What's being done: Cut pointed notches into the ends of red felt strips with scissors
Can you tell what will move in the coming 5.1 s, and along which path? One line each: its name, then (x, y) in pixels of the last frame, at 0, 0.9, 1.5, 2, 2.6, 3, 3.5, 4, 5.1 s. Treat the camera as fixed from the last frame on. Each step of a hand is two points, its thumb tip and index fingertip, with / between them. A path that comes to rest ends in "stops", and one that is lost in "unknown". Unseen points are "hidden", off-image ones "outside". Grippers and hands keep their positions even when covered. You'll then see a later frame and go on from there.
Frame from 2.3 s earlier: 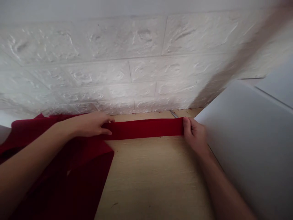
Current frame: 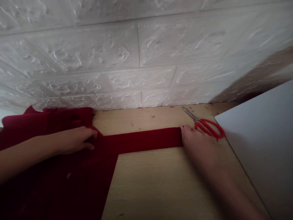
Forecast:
left hand: (92, 145)/(93, 143) (85, 140)/(84, 137) (83, 146)/(96, 143) (91, 145)/(87, 146) (187, 155)/(173, 129) (135, 139)/(129, 122) (70, 129)/(78, 122) (98, 126)/(102, 122) (188, 129)/(181, 132)
right hand: (184, 128)/(187, 136) (182, 128)/(186, 136) (184, 129)/(186, 135) (188, 130)/(186, 135) (188, 131)/(186, 134) (187, 130)/(187, 135) (184, 129)/(189, 135) (185, 130)/(187, 135) (200, 128)/(199, 142)

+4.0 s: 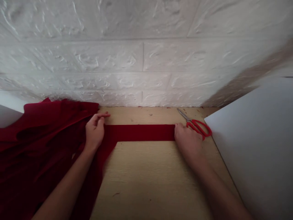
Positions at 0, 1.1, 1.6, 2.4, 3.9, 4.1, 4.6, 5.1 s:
red felt strip: (138, 133) (141, 129) (146, 128) (142, 130) (144, 121) (146, 122) stops
red-handled scissors: (193, 123) (193, 123) (193, 123) (193, 123) (179, 135) (175, 134) (174, 132) (173, 132)
left hand: (104, 117)/(107, 115) (178, 123)/(174, 127) (180, 125)/(178, 129) (179, 124)/(176, 127) (157, 85)/(156, 93) (160, 88)/(158, 96) (163, 89)/(159, 98) (163, 89)/(160, 98)
right hand: (178, 126)/(180, 132) (187, 122)/(187, 134) (190, 128)/(187, 132) (186, 125)/(182, 131) (179, 156)/(170, 131) (169, 156)/(166, 131) (171, 133)/(167, 136) (168, 134)/(165, 134)

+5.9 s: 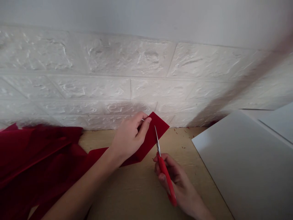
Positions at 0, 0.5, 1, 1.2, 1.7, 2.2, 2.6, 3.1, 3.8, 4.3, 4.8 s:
red felt strip: (133, 158) (134, 159) (134, 160) (134, 159) (134, 160) (133, 160) (135, 161) (136, 163) stops
left hand: (149, 120)/(147, 127) (150, 121)/(148, 128) (150, 121)/(148, 128) (149, 120)/(147, 127) (151, 122)/(149, 129) (150, 121)/(147, 129) (152, 123)/(148, 131) (154, 125)/(150, 133) (155, 125)/(152, 134) stops
right hand: (158, 171)/(155, 167) (160, 173)/(154, 166) (161, 168)/(155, 167) (161, 169)/(156, 167) (160, 166)/(155, 167) (158, 166)/(154, 167) (159, 164)/(155, 165) (160, 162)/(156, 165) stops

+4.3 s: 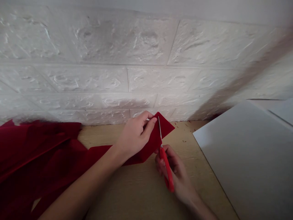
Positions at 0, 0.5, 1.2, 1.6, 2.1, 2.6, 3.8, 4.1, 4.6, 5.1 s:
left hand: (155, 119)/(153, 127) (155, 119)/(153, 126) (156, 120)/(153, 128) (157, 123)/(155, 130) (157, 123)/(155, 130) (158, 124)/(156, 131) (160, 126)/(156, 133) stops
right hand: (158, 156)/(157, 157) (160, 155)/(157, 156) (161, 154)/(159, 158) (163, 154)/(161, 159) (161, 153)/(160, 157) (163, 151)/(161, 158) (163, 153)/(162, 157) (165, 154)/(162, 157) (166, 150)/(163, 156) (165, 151)/(163, 156)

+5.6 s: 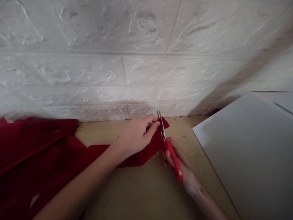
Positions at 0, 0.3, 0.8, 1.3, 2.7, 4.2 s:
red felt strip: (135, 160) (135, 160) (135, 161) (136, 160) (129, 163) (126, 173)
red-handled scissors: (167, 144) (168, 144) (168, 143) (168, 143) (184, 134) (182, 137)
left hand: (158, 122)/(156, 130) (159, 124)/(157, 131) (159, 125)/(156, 133) (161, 124)/(158, 131) (121, 172)/(128, 153) (106, 183)/(119, 174)
right hand: (164, 147)/(163, 151) (166, 145)/(166, 152) (164, 144)/(165, 151) (165, 147)/(164, 148) (184, 138)/(188, 139) (145, 192)/(139, 172)

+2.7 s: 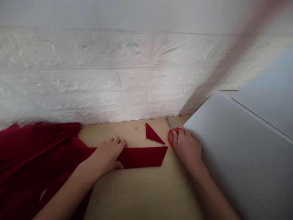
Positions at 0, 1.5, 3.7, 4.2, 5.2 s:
red felt strip: (127, 157) (114, 162) hidden (119, 183) hidden
left hand: (120, 164)/(126, 149) (108, 171)/(118, 164) unknown
right hand: (174, 133)/(178, 135) (141, 179)/(135, 162) (167, 143)/(170, 144) stops

